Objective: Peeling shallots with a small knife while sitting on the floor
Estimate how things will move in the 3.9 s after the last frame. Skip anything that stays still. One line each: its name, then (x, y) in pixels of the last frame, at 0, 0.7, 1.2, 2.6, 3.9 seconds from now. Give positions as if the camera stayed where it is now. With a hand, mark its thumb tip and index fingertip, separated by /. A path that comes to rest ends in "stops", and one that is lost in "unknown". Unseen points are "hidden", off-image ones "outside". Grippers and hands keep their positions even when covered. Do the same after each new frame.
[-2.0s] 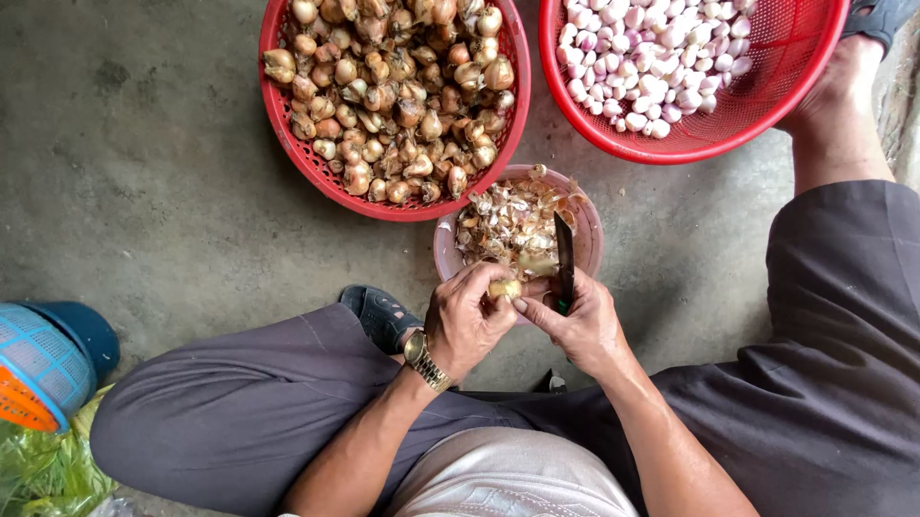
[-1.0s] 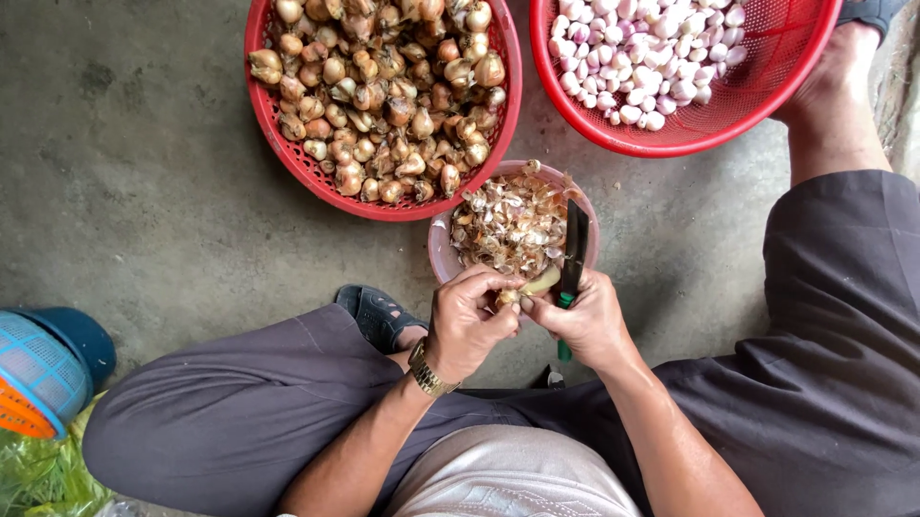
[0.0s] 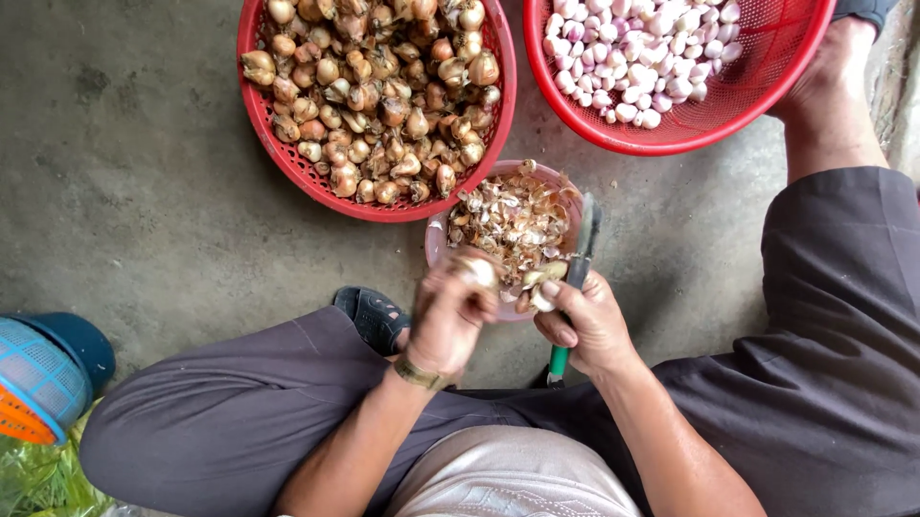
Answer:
small knife with green handle: (574, 287) (543, 291) (523, 313) (537, 310) (526, 313)
small round shallot: (479, 271) (492, 273) (481, 272) (499, 274) (482, 270)
purplish shallot with brown skin: hidden (465, 282) (448, 284) (460, 284) (446, 279)
left hand: (481, 280)/(488, 264) (499, 277)/(501, 243) (496, 286)/(482, 259) (500, 284)/(496, 264) (485, 276)/(478, 253)
right hand: (540, 283)/(536, 283) (542, 288)/(524, 245) (526, 333)/(511, 274) (532, 309)/(520, 275) (519, 330)/(508, 268)

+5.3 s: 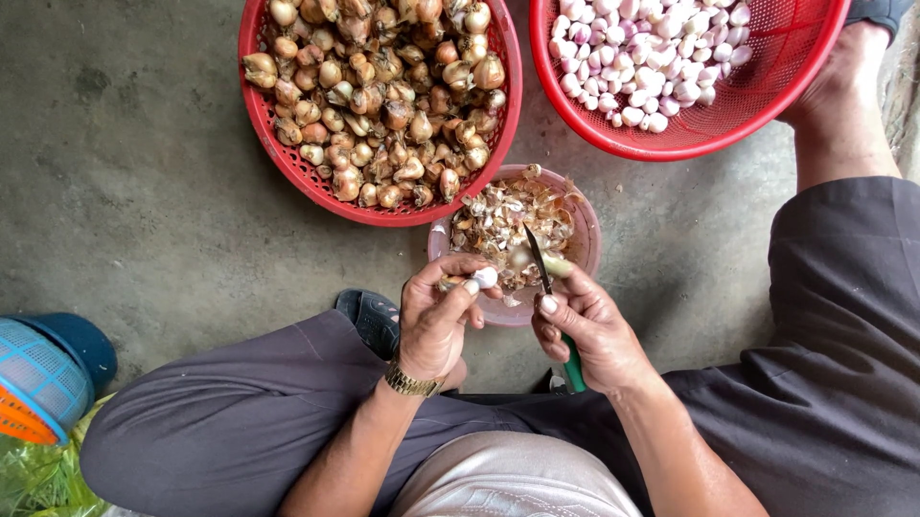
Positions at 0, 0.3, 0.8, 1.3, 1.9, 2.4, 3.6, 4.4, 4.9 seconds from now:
small knife with green handle: (552, 302) (538, 319) (537, 317) (557, 301) (547, 319) (530, 327) (526, 326) (534, 323) (537, 317)
small round shallot: (486, 277) (500, 282) (504, 281) (573, 192) hidden hidden hidden hidden hidden
purplish shallot with brown skin: (450, 284) (460, 289) (467, 286) (471, 279) (475, 269) (471, 279) (485, 292) (497, 294) (502, 281)
left hand: (475, 282)/(479, 266) (494, 283)/(492, 269) (506, 287)/(496, 265) (562, 195)/(570, 167) (486, 275)/(490, 247) (475, 282)/(470, 261) (497, 304)/(483, 284) (498, 303)/(488, 284) (501, 282)/(501, 261)
right hand: (543, 300)/(535, 259) (532, 328)/(514, 271) (530, 320)/(519, 276) (555, 272)/(547, 240) (517, 306)/(526, 247) (529, 324)/(507, 273) (513, 342)/(502, 285) (526, 324)/(514, 296) (528, 317)/(525, 283)

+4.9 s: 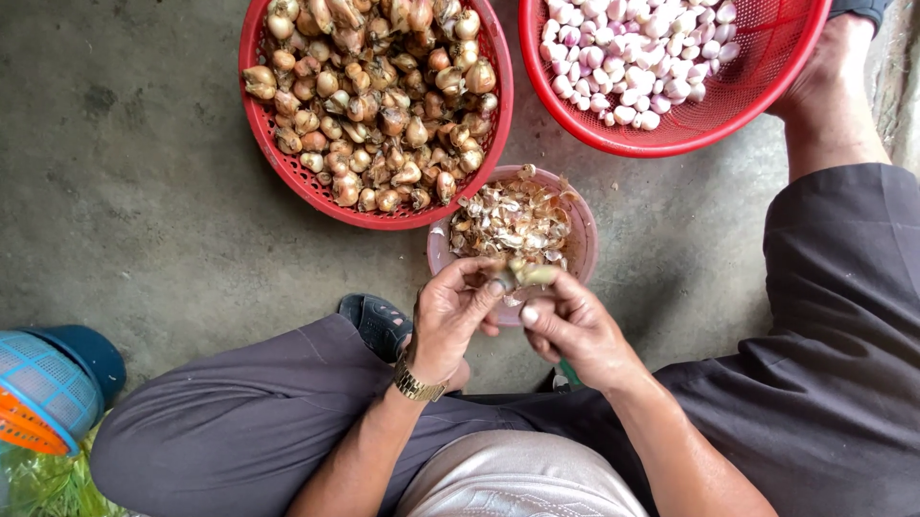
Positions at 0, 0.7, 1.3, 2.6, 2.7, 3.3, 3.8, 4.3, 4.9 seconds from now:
small knife with green handle: (535, 312) (538, 317) (526, 320) (539, 310) (538, 307) (540, 304) (550, 296) (560, 290) (565, 291)
purplish shallot with brown skin: (499, 277) (489, 268) (495, 280) (488, 276) (484, 280) (491, 281) (510, 297) (524, 297) (530, 295)
left hand: (498, 277)/(498, 258) (489, 286)/(480, 250) (492, 291)/(491, 249) (489, 290)/(494, 262) (490, 287)/(490, 261) (493, 296)/(482, 271) (517, 309)/(505, 295) (521, 309)/(515, 297) (523, 310)/(519, 296)
right hand: (526, 311)/(522, 279) (531, 316)/(511, 257) (522, 330)/(508, 265) (535, 308)/(516, 263) (536, 305)/(518, 263) (534, 302)/(517, 254) (527, 305)/(536, 248) (529, 304)/(549, 237) (525, 305)/(552, 243)

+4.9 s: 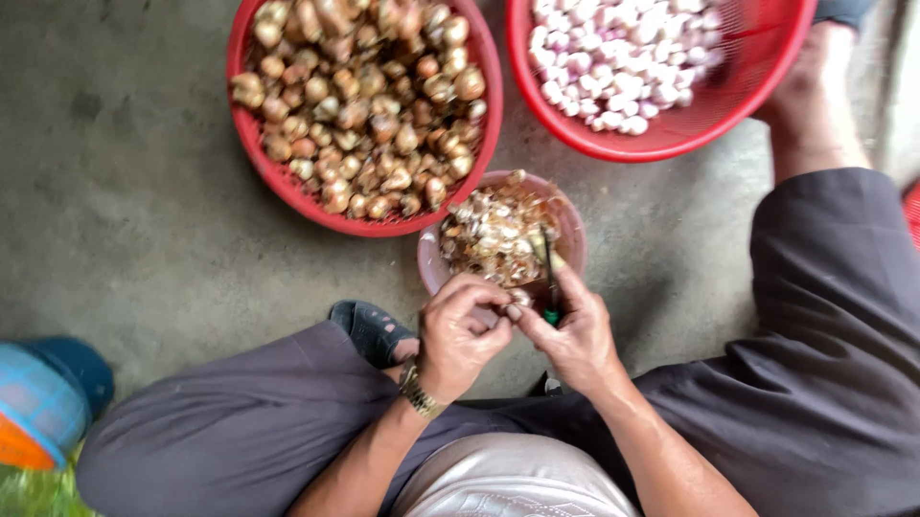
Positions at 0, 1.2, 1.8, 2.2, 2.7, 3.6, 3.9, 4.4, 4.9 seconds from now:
small knife with green handle: (552, 294) (568, 294) (511, 326) (519, 323) (537, 308) (540, 302) (521, 322) (541, 296) (557, 298)
purplish shallot with brown skin: (517, 299) (500, 304) (472, 290) (481, 305) (472, 288) (513, 209) (471, 282) (497, 321) (492, 315)
left hand: (510, 314)/(506, 299) (504, 307)/(496, 278) (482, 295)/(469, 277) (497, 306)/(481, 294) (475, 291)/(468, 275) (513, 216)/(517, 191) (479, 293)/(474, 262) (511, 335)/(496, 315) (511, 321)/(502, 312)
right hand: (513, 308)/(539, 246) (509, 313)/(532, 252) (514, 339)/(497, 276) (510, 326)/(490, 286) (533, 300)/(517, 263) (529, 284)/(538, 238) (519, 308)/(499, 263) (509, 320)/(519, 251) (524, 302)/(530, 246)

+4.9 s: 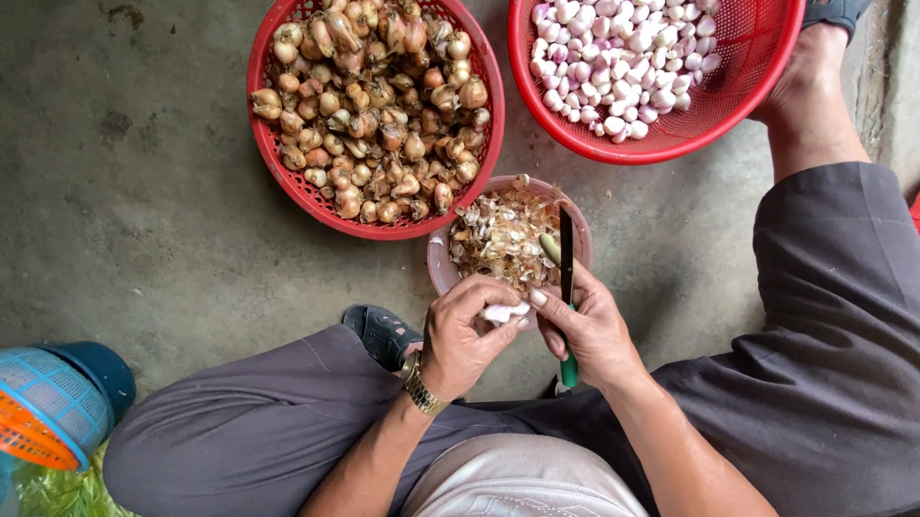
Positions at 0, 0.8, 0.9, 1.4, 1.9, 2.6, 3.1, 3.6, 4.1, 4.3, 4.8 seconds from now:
small knife with green handle: (566, 294) (521, 321) (521, 320) (554, 302) (596, 226) (558, 301) (522, 325) (539, 330) (544, 301) (547, 301) (563, 279)
purplish shallot with brown skin: (503, 310) (481, 290) (481, 290) (495, 287) (502, 292) (510, 298) (487, 298) (511, 308) (495, 295) (510, 249) hidden
left hand: (521, 315)/(513, 306) (489, 291)/(482, 290) (489, 293)/(486, 294) (497, 293)/(495, 281) (486, 277)/(494, 270) (518, 308)/(519, 287) (499, 302)/(489, 287) (515, 316)/(503, 307) (493, 293)/(490, 285) (506, 243)/(507, 239) (464, 154)/(450, 137)
right hand: (534, 298)/(539, 244) (521, 335)/(497, 290) (521, 333)/(497, 290) (536, 291)/(541, 240) (569, 230)/(611, 157) (523, 298)/(550, 224) (525, 340)/(503, 286) (530, 319)/(512, 292) (532, 296)/(532, 248) (540, 285)/(534, 246) (517, 294)/(530, 304)

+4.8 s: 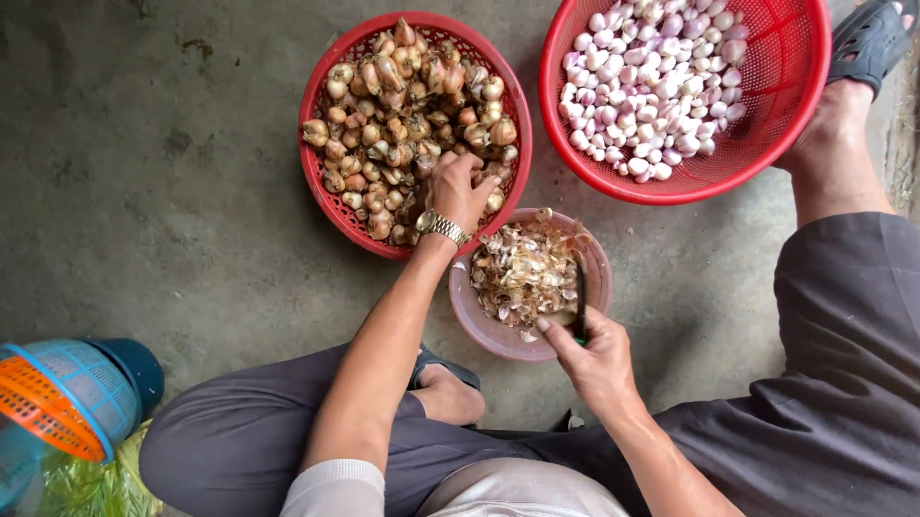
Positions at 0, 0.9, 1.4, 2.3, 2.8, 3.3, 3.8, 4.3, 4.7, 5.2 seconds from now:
small knife with green handle: (581, 309) (543, 352) (532, 353) (539, 348) (549, 342) stops
left hand: (491, 184)/(480, 167) (500, 310)/(502, 298) (508, 324)/(509, 299) (523, 335)/(507, 318) (522, 333)/(511, 311) (514, 327)/(510, 303) (503, 307)/(496, 297) (517, 320)/(505, 310) (506, 319)/(501, 305) (506, 319)/(502, 307)
right hand: (535, 320)/(547, 331) (545, 349)/(519, 306) (535, 366)/(519, 309) (535, 354)/(517, 321) (549, 340)/(532, 318) (548, 335)/(537, 309) (546, 337)/(534, 290) (544, 342)/(528, 298) stops

